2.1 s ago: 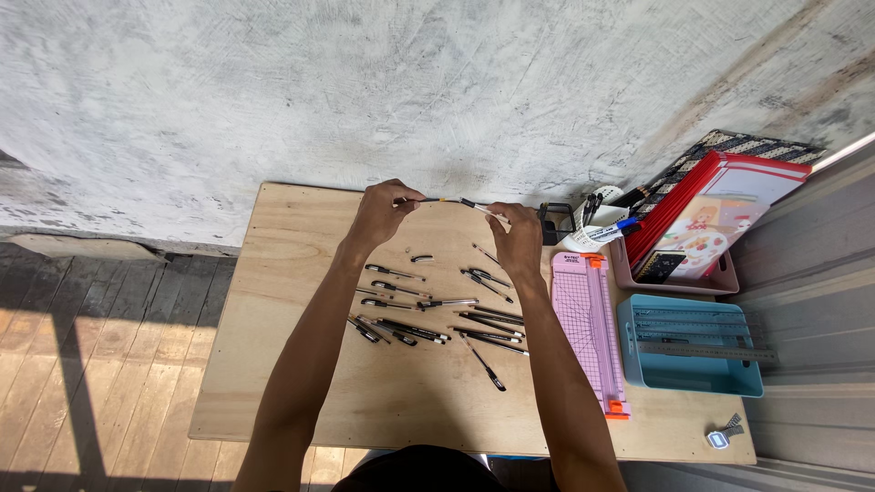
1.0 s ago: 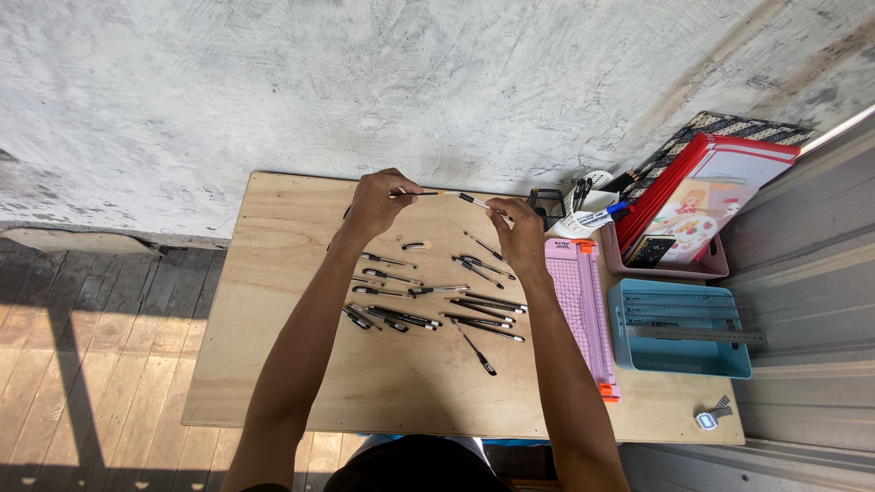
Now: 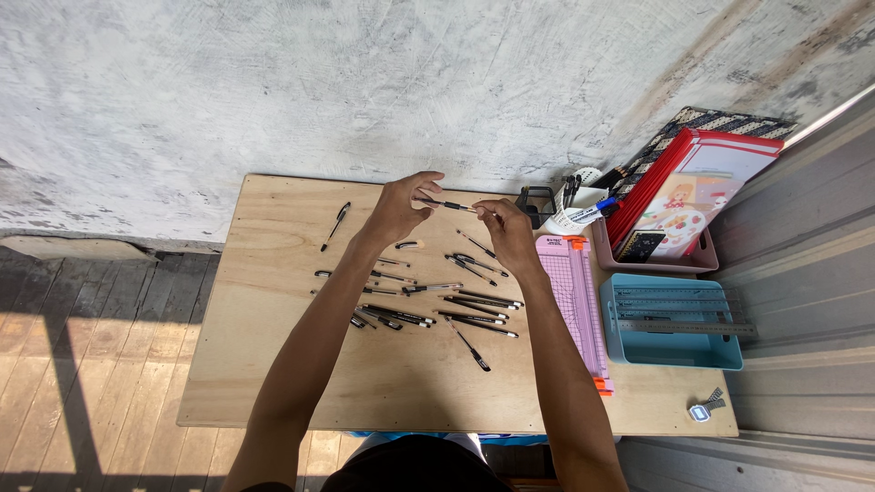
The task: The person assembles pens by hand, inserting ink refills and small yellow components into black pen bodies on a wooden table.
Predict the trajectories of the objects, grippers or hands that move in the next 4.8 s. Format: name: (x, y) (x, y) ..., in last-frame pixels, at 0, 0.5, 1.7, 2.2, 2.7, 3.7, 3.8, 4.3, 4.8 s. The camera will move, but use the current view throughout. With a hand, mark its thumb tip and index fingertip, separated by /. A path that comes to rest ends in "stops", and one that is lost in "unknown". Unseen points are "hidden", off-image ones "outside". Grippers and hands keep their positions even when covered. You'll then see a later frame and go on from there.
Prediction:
clear pen with black grip: (469, 209) (462, 214) (437, 224) (430, 238) (432, 219) (447, 216) (452, 216) (478, 229) (474, 244)
left hand: (434, 213)/(441, 176) (415, 218)/(446, 177) (389, 234)/(390, 220) (389, 236)/(391, 236) (393, 199)/(398, 198) (414, 202)/(420, 198) (419, 202)/(426, 201) (448, 210)/(456, 207) (444, 238)/(452, 228)
right hand: (480, 211)/(475, 206) (468, 216)/(465, 212) (440, 228)/(435, 222) (428, 240)/(427, 237) (428, 222)/(426, 216) (447, 223)/(440, 209) (456, 226)/(448, 210) (475, 238)/(476, 232) (478, 242)/(476, 243)

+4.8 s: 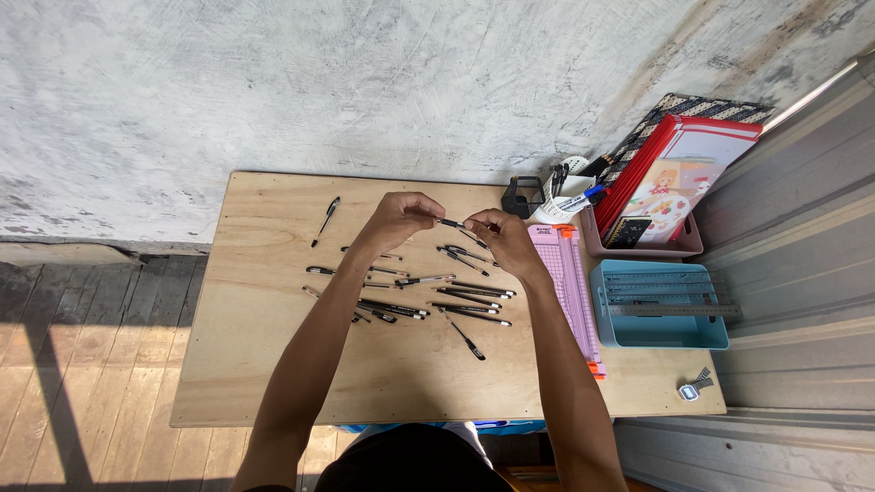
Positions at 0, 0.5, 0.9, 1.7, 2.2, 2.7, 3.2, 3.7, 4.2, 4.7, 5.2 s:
clear pen with black grip: (463, 227) (460, 224) (458, 222) (445, 209) (438, 223) (437, 226) (439, 202) (447, 200) (485, 207) (518, 220) (576, 207)
black pen cap: (399, 236) (399, 236) (399, 236) (399, 236) (399, 236) (395, 229) (395, 200) (417, 195) (464, 204) (499, 216) (545, 207)
left hand: (435, 223)/(442, 213) (436, 207)/(426, 231) (432, 214)/(430, 221) (422, 200)/(420, 213) (397, 226)/(399, 223) (399, 232)/(396, 227) (401, 204)/(395, 199) (422, 202)/(420, 193) (460, 209)/(462, 201) (493, 212)/(492, 219) (542, 186)/(519, 224)
right hand: (467, 225)/(466, 226) (463, 222)/(461, 222) (461, 222)/(460, 223) (443, 212)/(444, 210) (437, 227)/(435, 222) (437, 227)/(433, 225) (441, 205)/(435, 199) (451, 206)/(448, 195) (488, 215)/(485, 205) (520, 228)/(515, 217) (600, 211)/(597, 204)

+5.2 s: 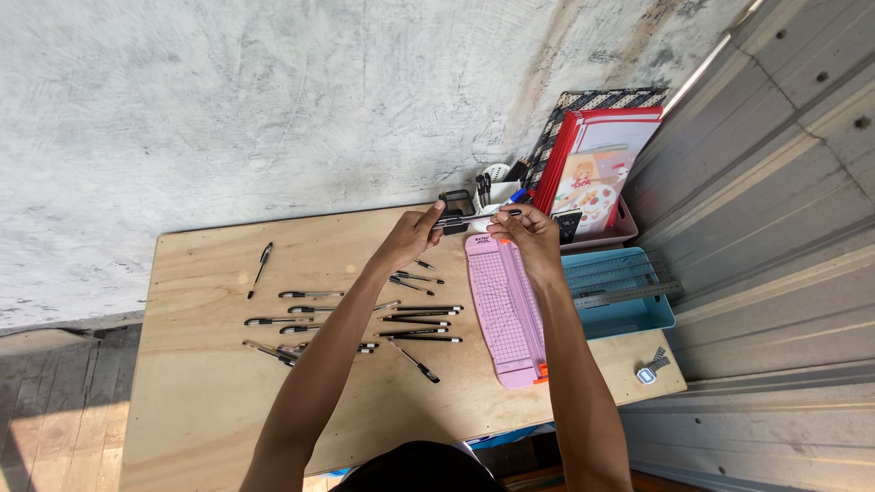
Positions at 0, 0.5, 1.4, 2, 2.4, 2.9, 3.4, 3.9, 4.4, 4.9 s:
clear pen with black grip: (479, 216) (509, 191) (515, 166) (513, 155) (521, 153) (514, 169) (509, 180) (515, 179) hidden hidden
black pen cap: (450, 221) (483, 189) (508, 146) hidden hidden hidden hidden hidden hidden hidden
left hand: (440, 202)/(429, 243) (464, 181)/(465, 201) (513, 146)/(507, 144) (517, 145)/(513, 137) (524, 149)/(520, 144) (508, 167)/(511, 163) (505, 181)/(509, 179) (504, 180)/(507, 177) (460, 189)/(465, 187) (374, 251)/(375, 249)
right hand: (502, 216)/(500, 209) (540, 193)/(534, 189) (529, 187)/(523, 183) (513, 165)/(511, 153) (518, 163)/(518, 155) (515, 176)/(516, 173) (514, 181)/(515, 180) (525, 182)/(527, 173) (507, 189)/(504, 182) (427, 246)/(424, 243)

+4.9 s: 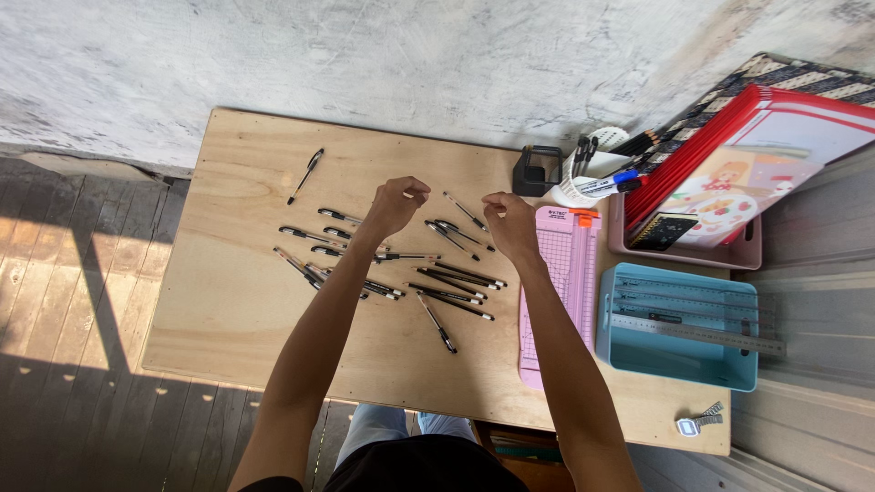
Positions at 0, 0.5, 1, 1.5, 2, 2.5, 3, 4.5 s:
clear pen with black grip: (455, 242) (455, 242) (449, 238) (431, 208) (425, 201) (425, 208) (398, 201) (412, 196)
black pen cap: (437, 228) (437, 228) (424, 225) (401, 193) (363, 180) (379, 202) hidden hidden
left hand: (425, 194)/(427, 191) (422, 234)/(428, 220) (429, 227)/(427, 223) (396, 187)/(402, 190) (356, 180)/(355, 178) (364, 204)/(370, 196) (360, 161)/(380, 163) (373, 170)/(381, 169)
right hand: (488, 208)/(485, 201) (460, 250)/(457, 241) (448, 245)/(453, 234) (408, 205)/(413, 196) (403, 197)/(401, 189) (405, 203)/(405, 194) (375, 177)/(364, 183) (389, 194)/(395, 184)

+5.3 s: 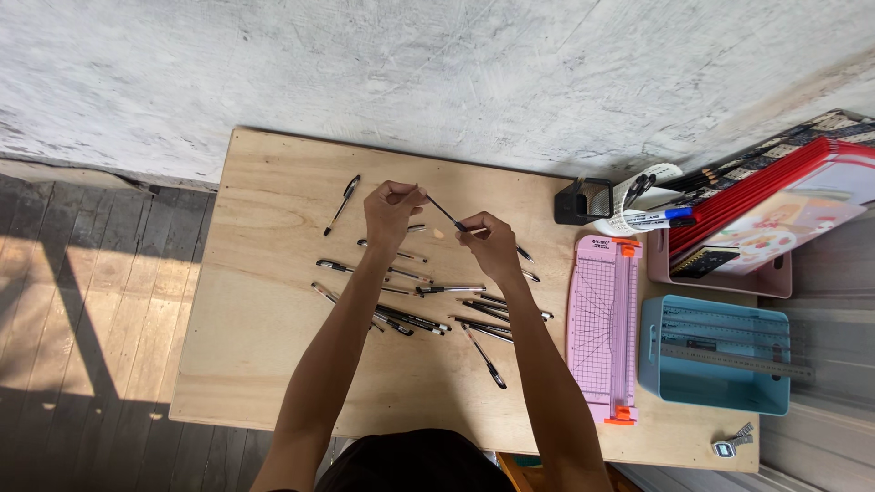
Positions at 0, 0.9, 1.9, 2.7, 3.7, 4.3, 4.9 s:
clear pen with black grip: (474, 234) (455, 240) (454, 247) stops
black ink refill: (442, 210) (426, 221) stops
ink refill with yellow end: hidden hidden hidden hidden (642, 205) (588, 231) (543, 220)
left hand: (421, 189)/(416, 190) (403, 207)/(400, 207) (528, 215)/(531, 210) (559, 185)/(570, 163) (587, 206)/(587, 197) (517, 233)/(519, 222) (453, 215)/(457, 210)
right hand: (459, 235)/(461, 229) (450, 233)/(454, 228) (573, 234)/(573, 227) (578, 185)/(575, 165) (699, 209)/(692, 204) (545, 222)/(532, 214) (508, 218)/(496, 218)

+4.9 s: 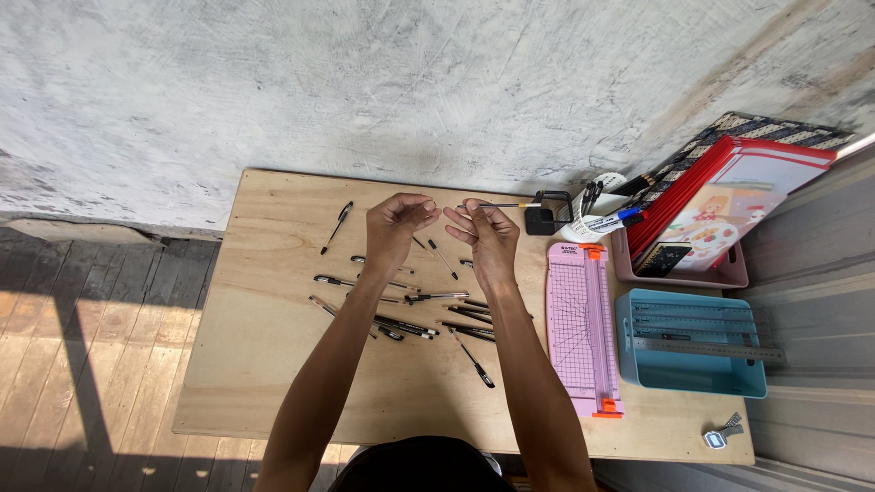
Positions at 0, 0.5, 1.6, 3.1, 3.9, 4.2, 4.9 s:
black ink refill: (420, 243) (420, 243) (420, 243) (408, 219) (447, 217) (452, 219) (455, 222)
ink refill with yellow end: (500, 205) (468, 228) (439, 235) hidden (435, 247) stops
left hand: (428, 204)/(431, 201) (411, 220)/(411, 220) (407, 220)/(405, 223) (371, 215)/(373, 212) (409, 211)/(399, 209) (413, 214)/(399, 214) (421, 215)/(404, 215)
right hand: (472, 205)/(464, 207) (451, 226)/(449, 224) (444, 246)/(448, 242) (417, 231)/(417, 229) (458, 225)/(457, 213) (460, 228)/(460, 216) (465, 229)/(462, 217)

